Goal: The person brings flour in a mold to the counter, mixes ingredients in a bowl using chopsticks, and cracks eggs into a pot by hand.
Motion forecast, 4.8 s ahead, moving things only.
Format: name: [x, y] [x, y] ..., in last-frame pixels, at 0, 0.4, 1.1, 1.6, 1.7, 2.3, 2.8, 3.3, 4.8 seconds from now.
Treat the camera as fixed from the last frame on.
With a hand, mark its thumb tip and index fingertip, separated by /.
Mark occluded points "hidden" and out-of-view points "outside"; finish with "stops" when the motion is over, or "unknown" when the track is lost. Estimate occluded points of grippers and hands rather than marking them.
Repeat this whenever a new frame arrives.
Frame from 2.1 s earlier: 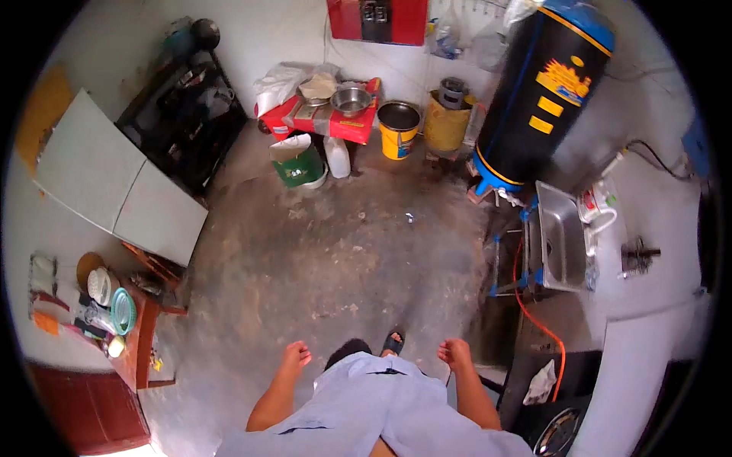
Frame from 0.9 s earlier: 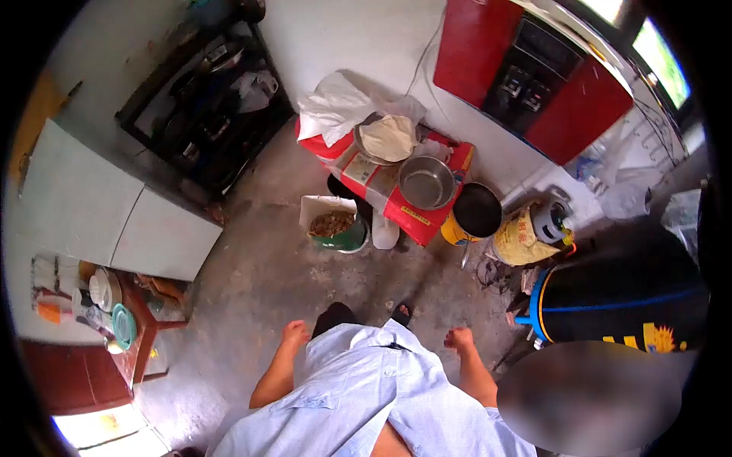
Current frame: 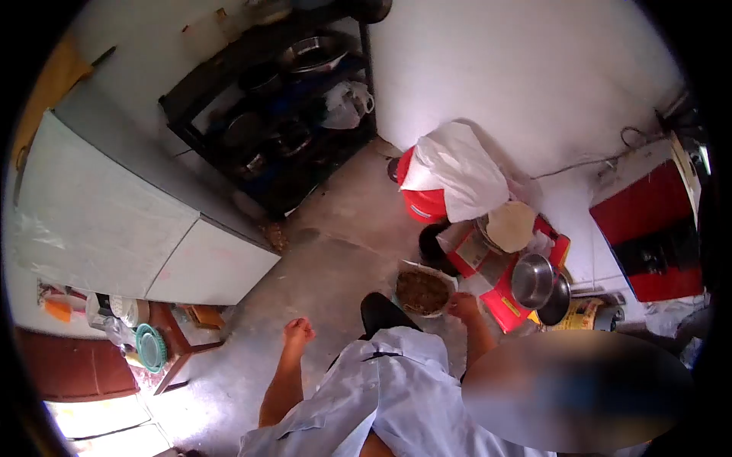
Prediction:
white flour sack: [455, 169] [459, 169] [471, 125] [447, 85] [446, 80] [436, 73] [448, 114] [442, 121] [432, 78]
flour-coated scoop (mold): hidden hidden hidden [439, 92] [439, 92] [439, 92] hidden hidden [433, 140]
left hand: [304, 317]/[306, 323] [299, 241]/[299, 244] [440, 96]/[441, 99] [419, 59]/[421, 65] [416, 56]/[418, 63] [412, 62]/[418, 67] [405, 66]/[412, 68] [400, 65]/[403, 70] [399, 61]/[404, 65]
right hand: [449, 300]/[449, 300] [474, 208]/[478, 208] [434, 107]/[442, 96] [437, 78]/[447, 73] [455, 72]/[466, 64] [460, 56]/[455, 53] [432, 121]/[432, 121] [434, 124]/[434, 123] [444, 151]/[439, 152]

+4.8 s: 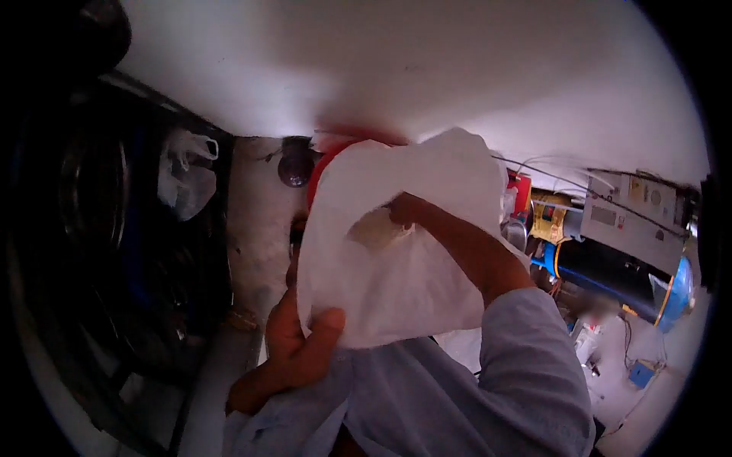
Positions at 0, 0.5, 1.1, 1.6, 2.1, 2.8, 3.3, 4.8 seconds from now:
white flour sack: [398, 242] [400, 238] [435, 251] [424, 239] [448, 226] [448, 226] [449, 262] [493, 413]
flour-coated scoop (mold): [382, 228] [377, 195] [414, 199] [434, 197] [453, 226] [484, 283] [503, 413] outside
left hand: [329, 313]/[322, 269] [347, 307]/[333, 262] [389, 272]/[381, 229] [384, 229]/[381, 199] [268, 103]/[291, 86] [374, 183]/[368, 152] [422, 281]/[442, 257] [461, 430]/[463, 423]
right hand: [397, 219]/[383, 211] [392, 195]/[383, 180] [428, 228]/[417, 215] [425, 240]/[424, 209] [437, 270]/[434, 240] [451, 311]/[455, 284] [464, 432]/[468, 415] outside

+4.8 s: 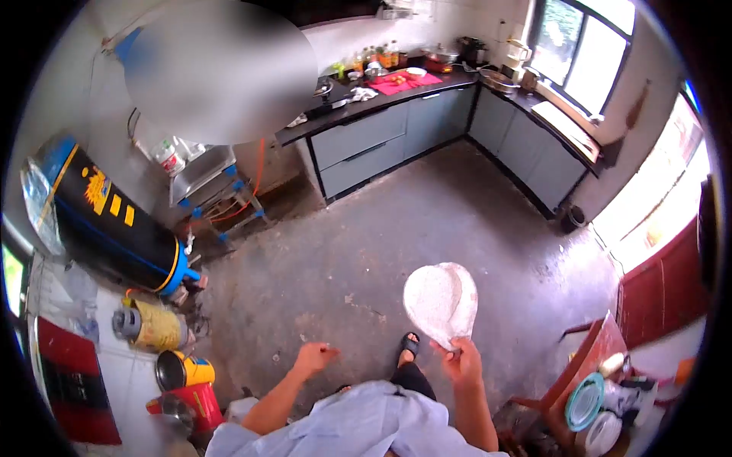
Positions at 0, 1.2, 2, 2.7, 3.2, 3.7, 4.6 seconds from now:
flour-coated scoop (mold): [440, 302] [400, 112] [361, 79] [355, 80] [352, 81] [347, 77] [385, 83]
pair of dark chopsticks: hidden hidden [194, 90] [193, 94] [190, 96] [189, 68] [238, 55]
left hand: [338, 352]/[328, 356] [273, 164]/[270, 164] [197, 92]/[191, 90] [190, 91]/[188, 91] [185, 89]/[184, 89] [174, 63]/[173, 62] [233, 53]/[234, 53]
right hand: [455, 349]/[450, 336] [412, 122]/[410, 125] [369, 87]/[368, 88] [357, 88]/[358, 90] [355, 90]/[355, 91] [348, 85]/[349, 86] [389, 90]/[388, 93]

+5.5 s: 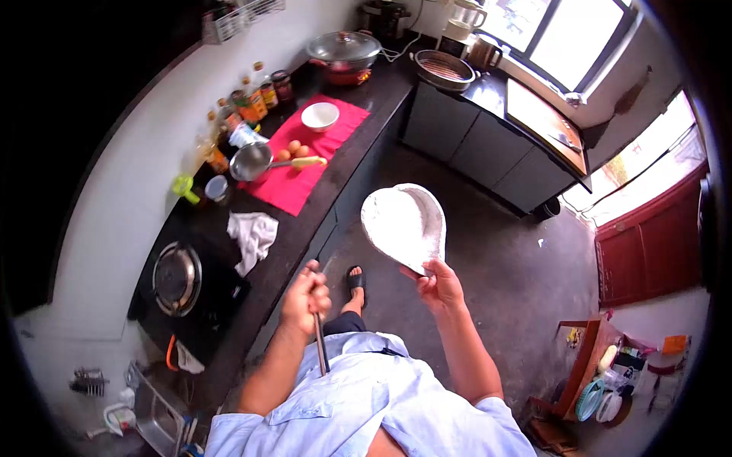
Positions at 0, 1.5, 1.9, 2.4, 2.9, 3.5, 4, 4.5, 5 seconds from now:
flour-coated scoop (mold): [405, 225] [352, 90] [328, 87] [306, 90] [303, 104] [315, 108] [310, 112] stops
pair of dark chopsticks: [317, 323] [367, 123] [350, 114] [342, 111] [342, 67] [338, 76] [335, 80] stops
left hand: [310, 272]/[317, 266] [364, 109]/[364, 113] [339, 104]/[339, 108] [316, 102]/[310, 106] [318, 116]/[306, 119] [333, 116]/[325, 119] [330, 121]/[319, 122] stops
right hand: [426, 265]/[422, 256] [369, 112]/[364, 113] [368, 111]/[361, 121] [371, 103]/[369, 106] [364, 61]/[362, 63] [332, 75]/[330, 75] [340, 84]/[330, 78] [347, 93]/[336, 85] [349, 90]/[341, 83]

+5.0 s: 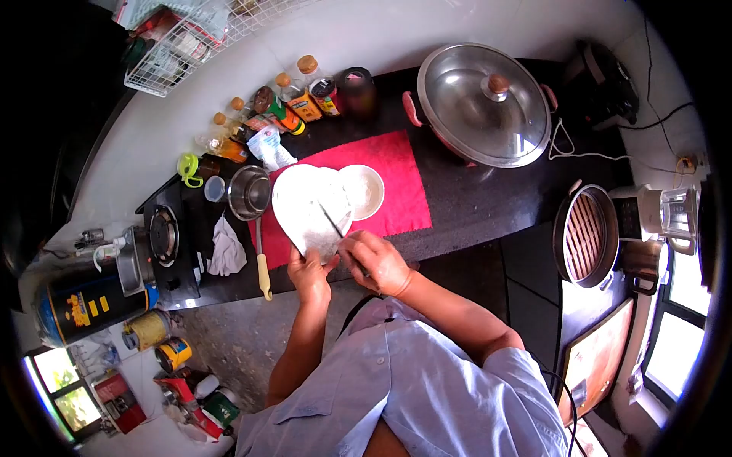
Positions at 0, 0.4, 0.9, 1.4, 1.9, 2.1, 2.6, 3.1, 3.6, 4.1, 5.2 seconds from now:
flour-coated scoop (mold): [312, 209] [312, 210] [311, 211] [309, 214] [307, 217] [308, 215] [300, 218] [276, 218] [277, 216] [289, 215] [301, 210]
pair of dark chopsticks: [344, 239] [355, 235] [354, 232] [352, 235] [363, 238] [361, 235] [395, 201] [383, 190] [364, 190] [379, 195] [352, 221]
left hand: [313, 248]/[307, 232] [314, 249]/[307, 234] [312, 250]/[307, 234] [312, 251]/[306, 238] [310, 254]/[305, 242] [313, 253]/[307, 241] [304, 256]/[297, 245] [274, 255]/[275, 242] [275, 255]/[271, 242] [286, 255]/[287, 242] [296, 249]/[294, 237]
right hand: [349, 261]/[344, 244] [359, 254]/[354, 237] [362, 253]/[357, 239] [354, 251]/[349, 235] [368, 251]/[362, 238] [368, 247]/[361, 236] [399, 203]/[397, 198] [380, 184]/[381, 185] [367, 189]/[368, 188] [380, 189]/[381, 193] [360, 242]/[353, 225]

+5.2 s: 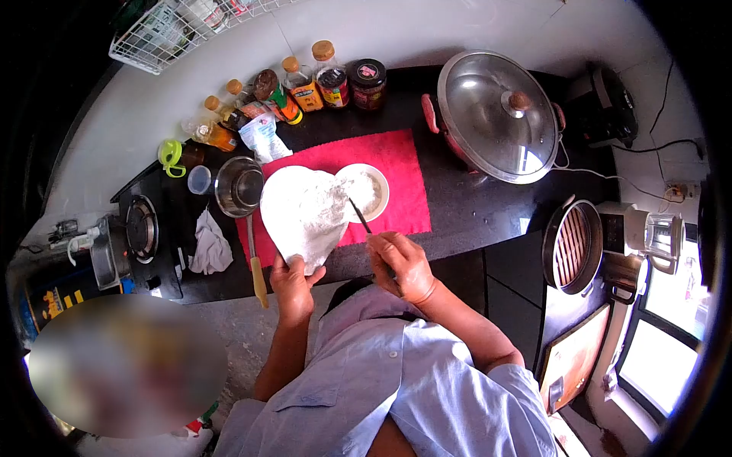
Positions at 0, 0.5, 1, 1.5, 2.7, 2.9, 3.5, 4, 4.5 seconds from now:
flour-coated scoop (mold): [304, 213] [292, 210] [304, 164] [318, 156] stops
pair of dark chopsticks: [369, 233] [381, 210] [392, 199] [380, 197] [384, 204] [373, 196] [372, 199] [384, 202] [421, 211]
small white bowl: [361, 192] [361, 192] [361, 192] [361, 192] [361, 192] [361, 192] [361, 192] [360, 193] [379, 203]
left hand: [299, 255]/[295, 242] [285, 252]/[288, 239] [290, 202]/[300, 196] [302, 193]/[311, 187] [302, 177]/[308, 173] [302, 177]/[308, 174] [310, 202]/[310, 195] [346, 210]/[349, 199] [362, 221]/[365, 205]
right hand: [376, 255]/[373, 238] [383, 210]/[383, 206] [390, 195]/[390, 193] [383, 192]/[381, 190] [384, 199]/[384, 197] [378, 198]/[378, 196] [376, 199]/[376, 196] [387, 199]/[385, 200] [422, 208]/[421, 207]

